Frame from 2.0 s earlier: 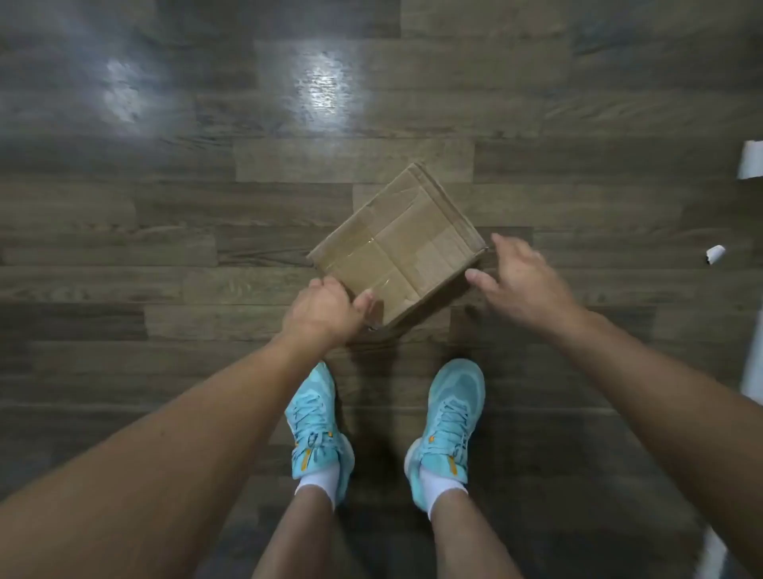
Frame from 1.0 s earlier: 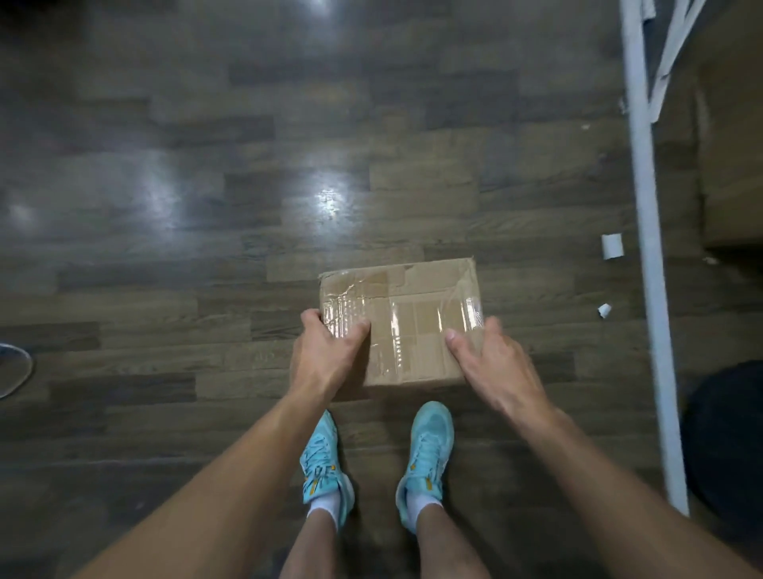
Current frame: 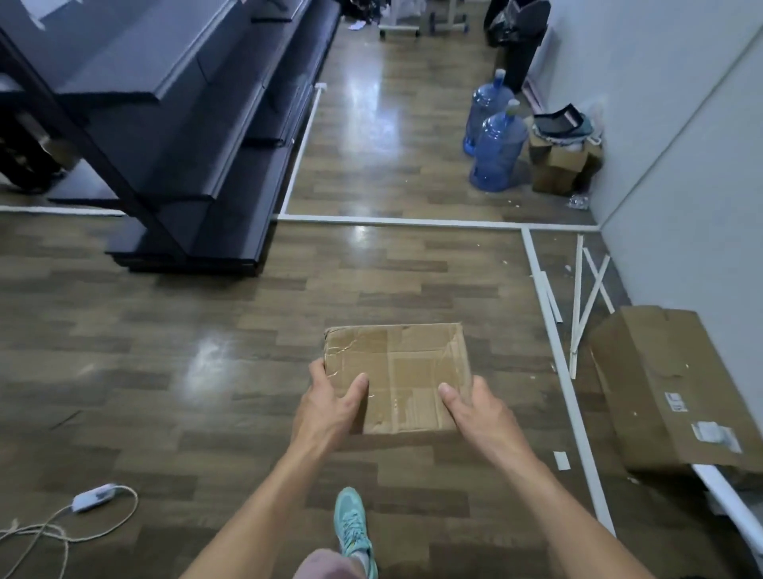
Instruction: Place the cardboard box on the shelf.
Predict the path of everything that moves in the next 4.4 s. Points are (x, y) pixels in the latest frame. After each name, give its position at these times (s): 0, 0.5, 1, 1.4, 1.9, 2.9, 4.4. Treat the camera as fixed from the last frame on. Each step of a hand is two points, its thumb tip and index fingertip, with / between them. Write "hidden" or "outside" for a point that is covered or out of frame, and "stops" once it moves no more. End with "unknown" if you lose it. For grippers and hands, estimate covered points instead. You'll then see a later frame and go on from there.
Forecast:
plain taped cardboard box: (397, 380) (356, 258) (375, 155) (368, 112) (346, 52) outside outside
left hand: (364, 371)/(331, 360) (325, 249)/(298, 250) (348, 150)/(324, 155) (347, 109)/(330, 118) (327, 47)/(315, 56) outside outside
right hand: (443, 384)/(462, 397) (399, 258)/(415, 273) (407, 151)/(418, 168) (396, 106)/(405, 120) (370, 49)/(379, 65) outside/(374, 1) outside

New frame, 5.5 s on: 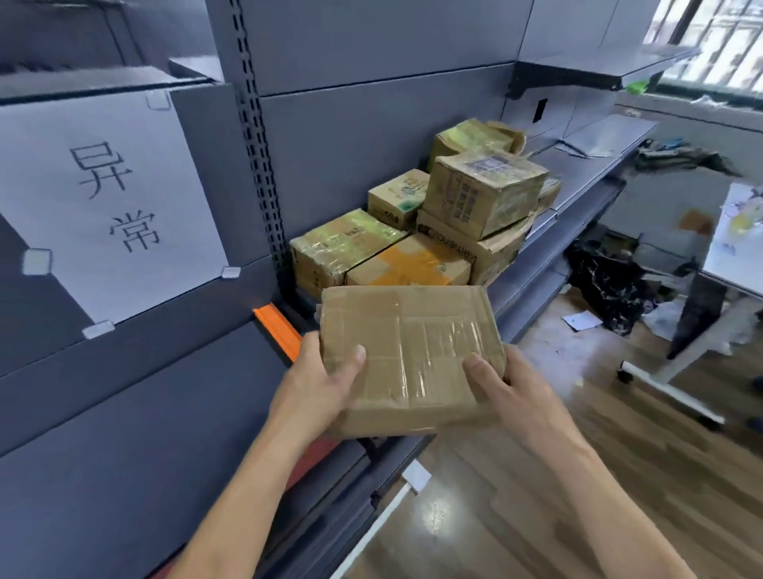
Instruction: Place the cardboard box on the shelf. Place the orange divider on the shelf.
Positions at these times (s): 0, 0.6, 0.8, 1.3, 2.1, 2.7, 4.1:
plain taped cardboard box: (409, 356) (411, 278) (413, 266) (405, 258) (406, 246) (418, 238) (418, 238)
orange plastic divider: (281, 334) (281, 334) (281, 334) (281, 334) (281, 334) (281, 334) (293, 362)
left hand: (359, 341)/(342, 341) (396, 257)/(361, 264) (396, 241)/(372, 251) (391, 230)/(364, 255) (390, 225)/(353, 238) (327, 330)/(290, 328) (292, 371)/(268, 373)
right hand: (474, 354)/(476, 355) (473, 235)/(475, 236) (469, 225)/(471, 227) (452, 208)/(456, 201) (434, 207)/(433, 201) (351, 284)/(337, 269) (318, 396)/(327, 377)

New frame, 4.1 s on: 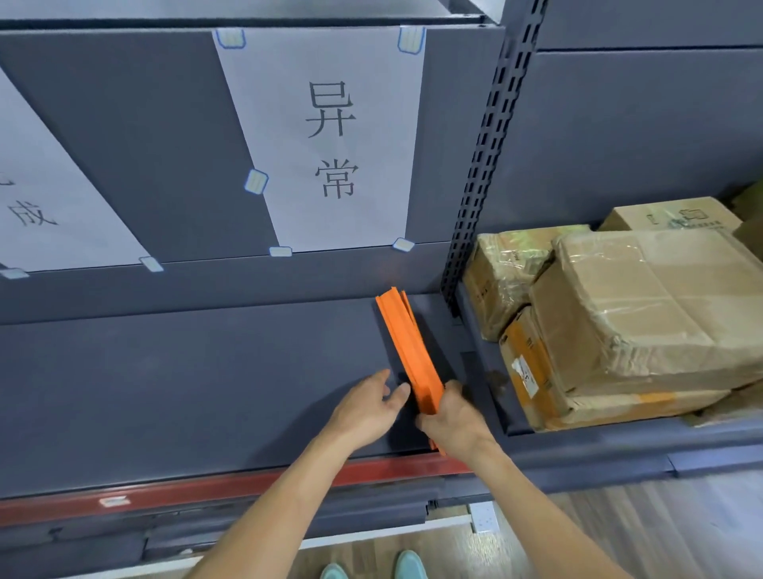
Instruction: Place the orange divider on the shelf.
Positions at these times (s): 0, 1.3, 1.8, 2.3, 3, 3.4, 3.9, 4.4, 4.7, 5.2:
orange plastic divider: (415, 364) (255, 423) (156, 425) (211, 380) (215, 392) (213, 388) (213, 388) (216, 390) (221, 389) (225, 389)
orange plastic divider: (417, 364) (241, 430) (132, 431) (101, 433) (97, 447) (111, 426) (25, 451) (67, 453) (99, 445) (129, 445)
orange plastic divider: (420, 364) (228, 437) (119, 434) (90, 431) (85, 447) (95, 427) (11, 451) (56, 450) (88, 443) (118, 443)
left hand: (407, 382)/(387, 363) (249, 398)/(244, 392) (141, 400)/(143, 390) (97, 404)/(116, 411) (73, 415)/(109, 417) (96, 391)/(124, 394) (9, 410)/(45, 418) (59, 412)/(92, 422) (90, 407)/(120, 413) (120, 410)/(144, 414)
right hand: (420, 417)/(440, 403) (324, 413)/(316, 411) (215, 421)/(233, 398) (211, 380)/(208, 392) (204, 390)/(220, 356) (105, 420)/(129, 372) (126, 406)/(149, 376) (204, 412)/(210, 373) (204, 403)/(211, 365) (202, 406)/(215, 365)

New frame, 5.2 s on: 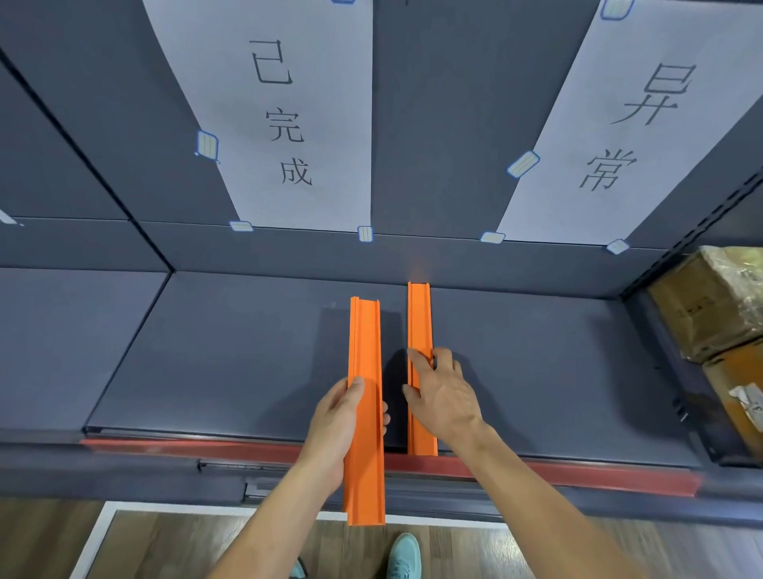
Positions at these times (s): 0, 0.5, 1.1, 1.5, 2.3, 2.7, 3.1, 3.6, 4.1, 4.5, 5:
orange plastic divider: (421, 368) (420, 369) (415, 346) (415, 346) (415, 346) (415, 346) (415, 346) (415, 346) (415, 346) (415, 346) hidden
orange plastic divider: (366, 409) (360, 411) (317, 414) (207, 433) (59, 393) (114, 349) (164, 356) (139, 353) (150, 353) (133, 352) (134, 340)
orange plastic divider: (355, 406) (349, 408) (303, 413) (177, 437) outside (19, 358) outside outside outside outside outside
left hand: (360, 375)/(372, 381) (351, 373)/(364, 380) (295, 380)/(318, 385) (169, 399)/(200, 404) outside/(16, 357) (17, 334)/(39, 341) outside/(6, 358) outside outside outside outside
right hand: (406, 381)/(414, 342) (404, 379)/(415, 339) (376, 383)/(378, 346) (292, 399)/(300, 356) (4, 375)/(41, 328) (83, 334)/(90, 291) (132, 346)/(160, 313) (76, 358)/(115, 325) (102, 354)/(132, 327) (72, 348)/(110, 316) outside/(18, 305)

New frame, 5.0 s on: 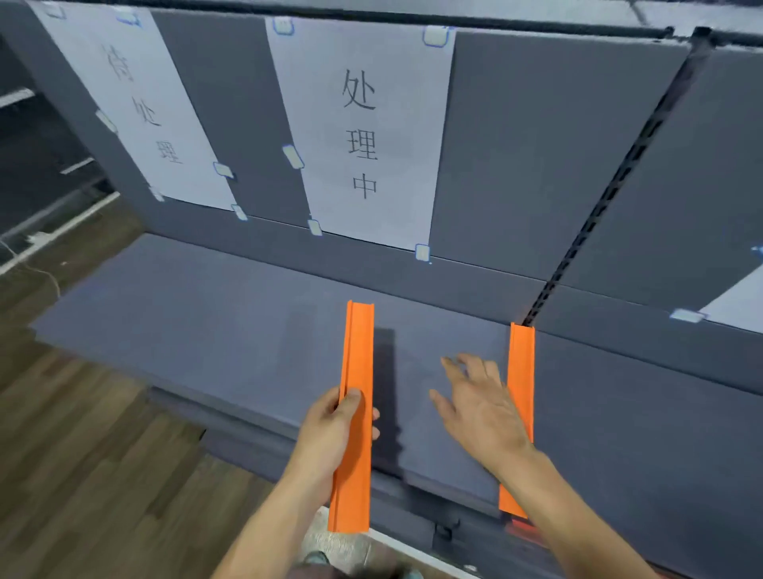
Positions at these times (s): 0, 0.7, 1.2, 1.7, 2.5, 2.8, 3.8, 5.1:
orange plastic divider: (354, 415) (109, 403) (127, 342) (160, 321) (200, 314) (203, 315) (190, 303) (213, 338)
left hand: (355, 391)/(367, 405) (160, 383)/(168, 404) (189, 329)/(196, 351) (207, 316)/(210, 343) (218, 366)/(237, 324) (222, 366)/(242, 324) (215, 344)/(235, 311) outside/(469, 568)
right hand: (434, 387)/(447, 351) (259, 387)/(284, 354) (219, 332)/(250, 308) (229, 319)/(236, 308) (255, 320)/(279, 299) (261, 323)/(266, 313) (244, 326)/(255, 304) outside

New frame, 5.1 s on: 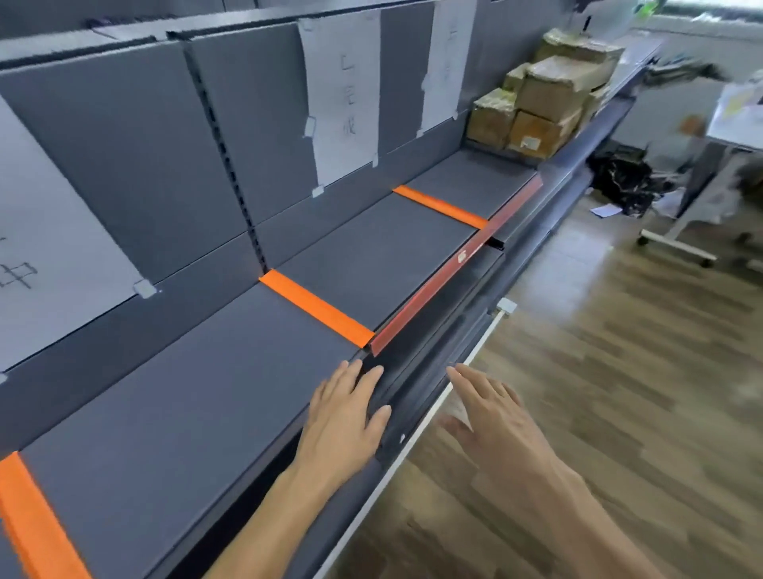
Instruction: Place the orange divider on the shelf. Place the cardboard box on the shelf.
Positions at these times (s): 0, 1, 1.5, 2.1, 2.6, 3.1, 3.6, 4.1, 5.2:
left hand: (383, 398)/(376, 356) (545, 271)/(542, 245) (567, 225)/(563, 205) (598, 176)/(587, 160) (580, 138)/(568, 126) (571, 77)/(547, 77) (570, 70)/(537, 67) (574, 64)/(546, 75) (560, 61)/(530, 79)
right hand: (442, 407)/(449, 358) (586, 294)/(603, 271) (605, 241)/(616, 222) (631, 184)/(632, 166) (610, 143)/(610, 126) (600, 89)/(596, 73) (590, 66)/(578, 62) (576, 66)/(569, 66) (579, 74)/(563, 60)

